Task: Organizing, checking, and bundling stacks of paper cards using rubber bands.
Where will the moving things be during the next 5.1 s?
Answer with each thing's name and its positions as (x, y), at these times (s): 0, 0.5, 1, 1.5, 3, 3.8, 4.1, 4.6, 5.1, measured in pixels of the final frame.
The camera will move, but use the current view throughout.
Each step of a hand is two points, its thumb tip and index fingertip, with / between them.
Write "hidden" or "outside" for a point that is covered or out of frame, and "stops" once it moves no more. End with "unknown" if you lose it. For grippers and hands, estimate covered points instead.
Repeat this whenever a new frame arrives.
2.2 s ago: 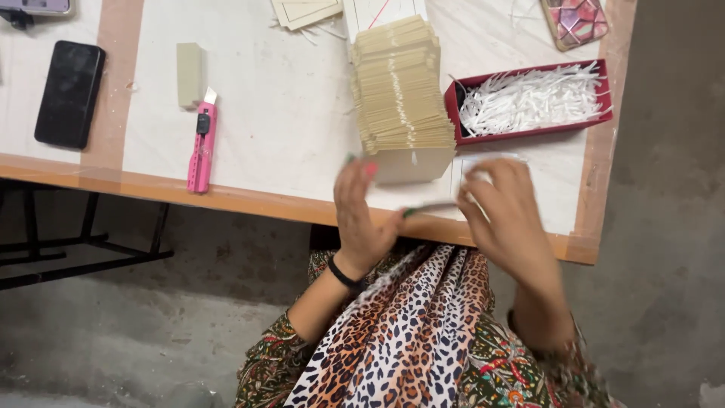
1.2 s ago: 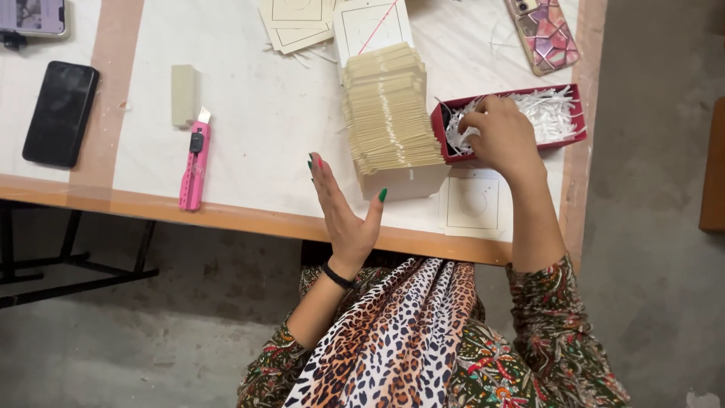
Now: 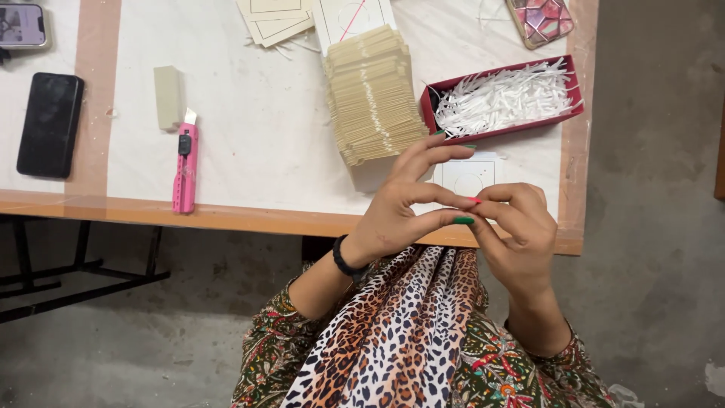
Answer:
single cream card: (468, 181) (468, 181) (471, 181) (491, 186) (487, 182) (497, 186) (498, 187) (487, 141) (474, 143)
left hand: (461, 220)/(471, 203) (456, 219)/(462, 209) (437, 202)/(438, 178) (480, 183)/(483, 137) (462, 205)/(461, 194) (454, 205)/(470, 187) (455, 207)/(474, 190) (473, 233)/(491, 210) (483, 205)/(477, 195)
right hand: (470, 213)/(473, 205) (461, 221)/(464, 207) (486, 156)/(487, 150) (514, 166)/(517, 165) (465, 216)/(473, 198) (499, 192)/(502, 194) (499, 194)/(503, 194) (517, 206)/(511, 196) (491, 216)/(490, 210)

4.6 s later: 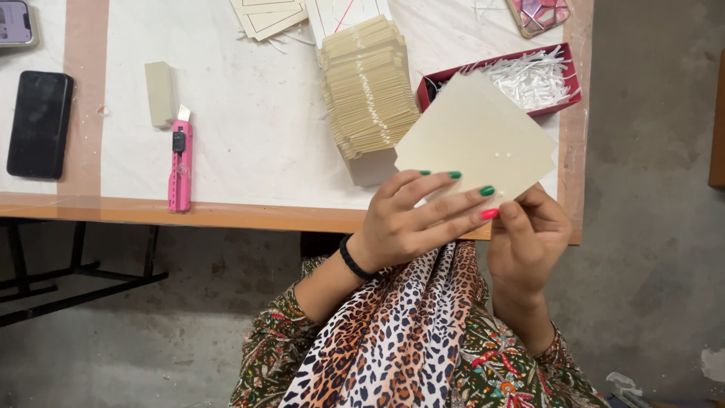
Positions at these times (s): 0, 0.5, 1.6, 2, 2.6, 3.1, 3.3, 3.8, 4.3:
single cream card: (476, 142) (462, 144) (480, 175) (452, 171) (444, 160) (410, 199) (392, 176) (398, 159) hidden
short white ribbon: hidden hidden (468, 211) (467, 216) (465, 210) (413, 179) (399, 170) (399, 153) hidden
left hand: (468, 231)/(485, 208) (477, 204)/(471, 194) (454, 211)/(461, 202) (454, 210)/(443, 204) (452, 209)/(444, 200) (401, 209)/(393, 196) (372, 187)/(364, 182) (383, 171)/(303, 119) (388, 185)/(315, 115)
right hand: (512, 204)/(506, 193) (485, 214)/(485, 208) (477, 213)/(476, 208) (466, 223)/(471, 208) (468, 215)/(476, 205) (437, 190)/(438, 180) (421, 160)/(450, 128) (406, 169)/(441, 124) (450, 35)/(453, 18)

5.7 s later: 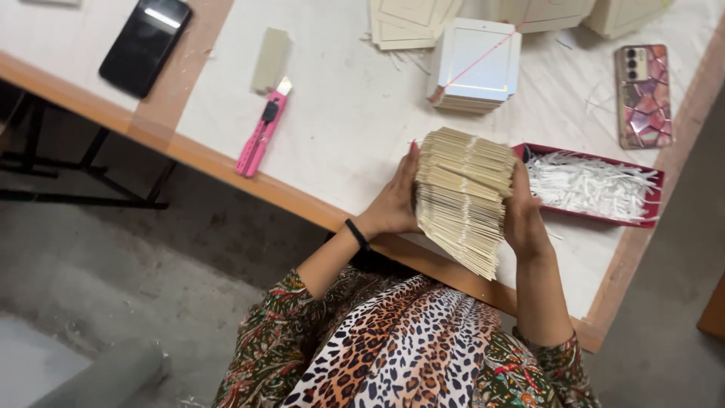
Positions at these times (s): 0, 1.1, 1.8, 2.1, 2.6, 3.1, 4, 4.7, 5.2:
thick stack of ribboned cream cards: (462, 198) (445, 172) (446, 181) (443, 179) (445, 195) (450, 181) (448, 179) (442, 181) (451, 183)
left hand: (436, 230)/(414, 143) (429, 216)/(397, 131) (417, 224)/(396, 140) (417, 226)/(400, 141) (421, 225)/(401, 142) (422, 224)/(401, 145) (424, 216)/(398, 141) (416, 229)/(394, 144) (425, 216)/(402, 147)
right hand: (541, 196)/(493, 155) (499, 258)/(500, 151) (448, 225)/(506, 160) (493, 235)/(499, 165) (411, 159)/(418, 87) (482, 131)/(474, 70) (510, 198)/(510, 128) (453, 233)/(510, 147) (451, 230)/(504, 155)

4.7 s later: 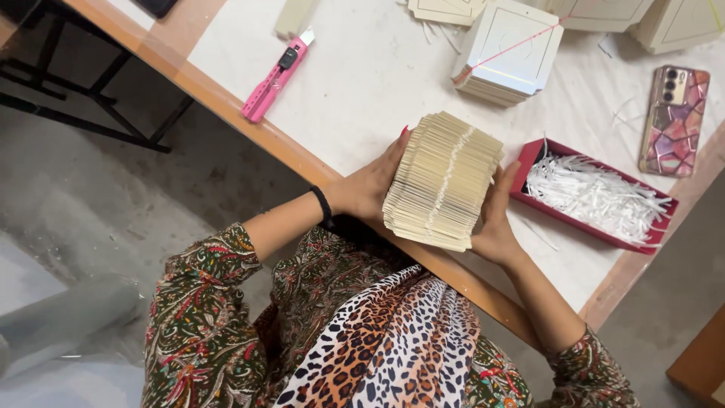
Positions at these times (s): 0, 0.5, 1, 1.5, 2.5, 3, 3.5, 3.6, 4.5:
thick stack of ribboned cream cards: (443, 181) (451, 187) (450, 188) (450, 187) (431, 189) (441, 198) (426, 167) (421, 137) (431, 150)
left hand: (404, 225)/(404, 131) (416, 214)/(411, 136) (419, 208)/(407, 120) (419, 201)/(410, 132) (407, 231)/(403, 153) (417, 201)/(421, 148) (402, 194)/(397, 129) (400, 176)/(399, 127) (402, 167)/(393, 102)
right hand: (440, 237)/(520, 163) (439, 235)/(512, 170) (436, 237)/(488, 174) (441, 229)/(507, 161) (430, 240)/(479, 172) (439, 228)/(469, 175) (429, 211)/(466, 152) (427, 186)/(456, 139) (433, 182)/(455, 132)

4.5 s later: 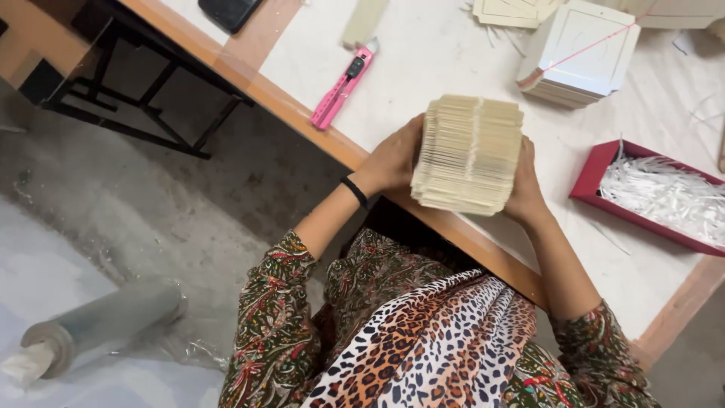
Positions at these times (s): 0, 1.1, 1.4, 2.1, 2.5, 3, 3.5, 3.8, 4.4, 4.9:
thick stack of ribboned cream cards: (468, 154) (501, 220) (502, 204) (507, 172) stops
stack of printed cream cards: (581, 53) (581, 53) (581, 53) (581, 53) (553, 38) (547, 47) (531, 52) (528, 64) (511, 104) (633, 308)
pink rubber band: (587, 48) (587, 48) (587, 48) (587, 48) (587, 48) (546, 42) (548, 49) (534, 57) (496, 31) (461, 59)
left hand: (438, 172)/(429, 109) (469, 243)/(430, 219) (461, 236)/(429, 218) (414, 157)/(415, 157) (527, 48)/outside (513, 61)/outside (531, 58)/(512, 72) (492, 73)/(477, 87) (491, 40)/(475, 49) (449, 57)/(479, 41)
right hand: (470, 186)/(492, 136) (493, 249)/(501, 227) (487, 258)/(513, 212) (553, 213)/(556, 173) (582, 49)/(595, 48) (560, 49)/(562, 58) (537, 69)/(560, 48) (543, 67)/(557, 56) (530, 135)/(546, 69) (655, 321)/(665, 295)

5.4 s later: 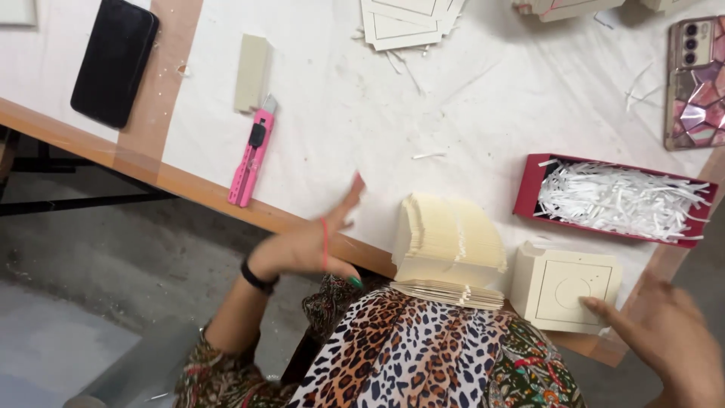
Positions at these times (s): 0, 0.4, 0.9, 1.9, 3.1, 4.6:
thick stack of ribboned cream cards: (450, 249) (450, 236) (451, 242) (448, 246) (439, 242) (432, 257)
stack of printed cream cards: (566, 288) (584, 281) stops
pink rubber band: (324, 245) (369, 266) (373, 250) (381, 213) (378, 208) (349, 229)
left hand: (357, 281)/(353, 174) (406, 287)/(381, 195) (419, 274)/(379, 195) (416, 253)/(384, 191) (411, 263)/(377, 177) (395, 305)/(382, 221)
right hand: (589, 303)/(632, 281) (510, 300)/(526, 217) (475, 280)/(508, 204) (526, 276)/(532, 187) (467, 280)/(513, 193) (437, 286)/(527, 205)

